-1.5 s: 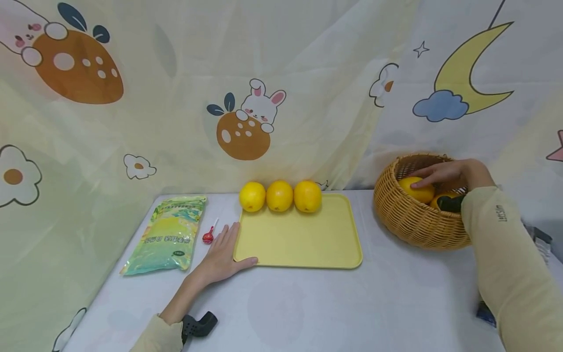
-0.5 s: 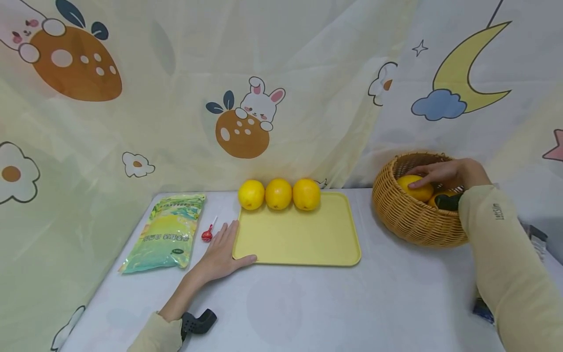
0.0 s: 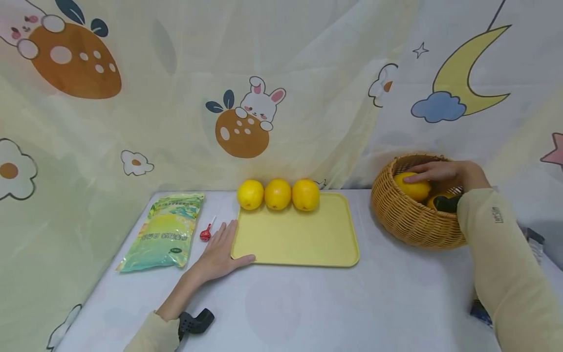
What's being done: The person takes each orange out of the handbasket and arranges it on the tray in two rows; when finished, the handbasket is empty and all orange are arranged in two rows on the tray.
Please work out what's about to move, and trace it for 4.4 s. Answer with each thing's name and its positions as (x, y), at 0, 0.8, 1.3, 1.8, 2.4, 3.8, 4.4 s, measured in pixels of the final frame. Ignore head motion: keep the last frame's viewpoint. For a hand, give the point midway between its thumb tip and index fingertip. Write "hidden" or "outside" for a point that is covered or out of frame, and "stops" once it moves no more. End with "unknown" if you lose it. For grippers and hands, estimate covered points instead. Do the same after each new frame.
orange: (412, 187) (416, 172) (407, 139) (370, 145) (344, 165) (334, 195) (334, 196)
right hand: (410, 179) (411, 164) (405, 129) (366, 124) (339, 150) (331, 187) (339, 181)

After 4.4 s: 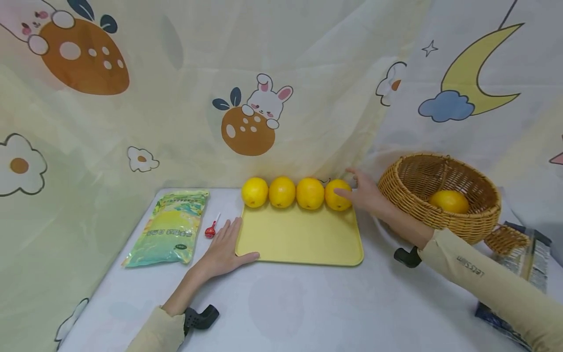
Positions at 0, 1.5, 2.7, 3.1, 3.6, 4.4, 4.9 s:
orange: (449, 203) (449, 203) (449, 203) (449, 203) (445, 202) (435, 200) (429, 194)
right hand: (344, 179) (410, 147) (437, 184) (433, 189) (433, 192) (426, 193) unknown

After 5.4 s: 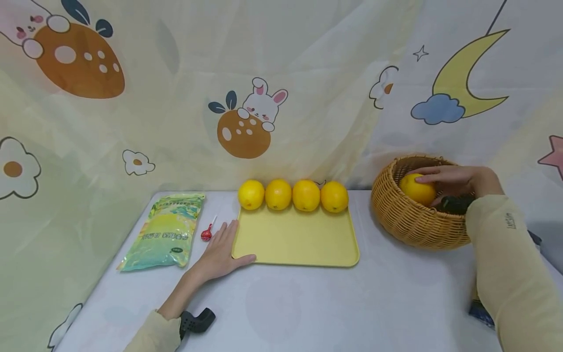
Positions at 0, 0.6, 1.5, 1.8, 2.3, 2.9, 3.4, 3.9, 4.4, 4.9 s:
orange: (417, 190) (413, 172) (324, 168) (280, 194) (254, 220) (247, 223) stops
right hand: (415, 181) (414, 164) (326, 164) (282, 191) (253, 221) (251, 221) (273, 225) (314, 241) (334, 246) (360, 202)

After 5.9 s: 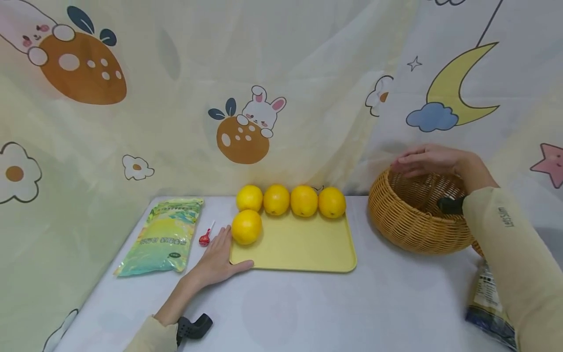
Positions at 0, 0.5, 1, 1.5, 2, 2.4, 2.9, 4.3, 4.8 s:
orange: hidden hidden hidden hidden hidden (408, 200) (420, 164) (306, 213) (276, 224)
right hand: (398, 164) (396, 184) (389, 197) (390, 205) (389, 208) (396, 197) (421, 155) (307, 208) (275, 220)

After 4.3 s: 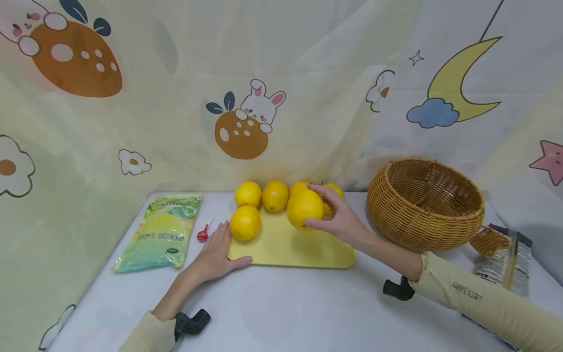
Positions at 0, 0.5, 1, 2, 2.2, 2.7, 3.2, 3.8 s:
orange: (305, 209) (275, 220) stops
right hand: (306, 204) (274, 216) (269, 218) (305, 220) (328, 223) (345, 225) (344, 224) (401, 177)

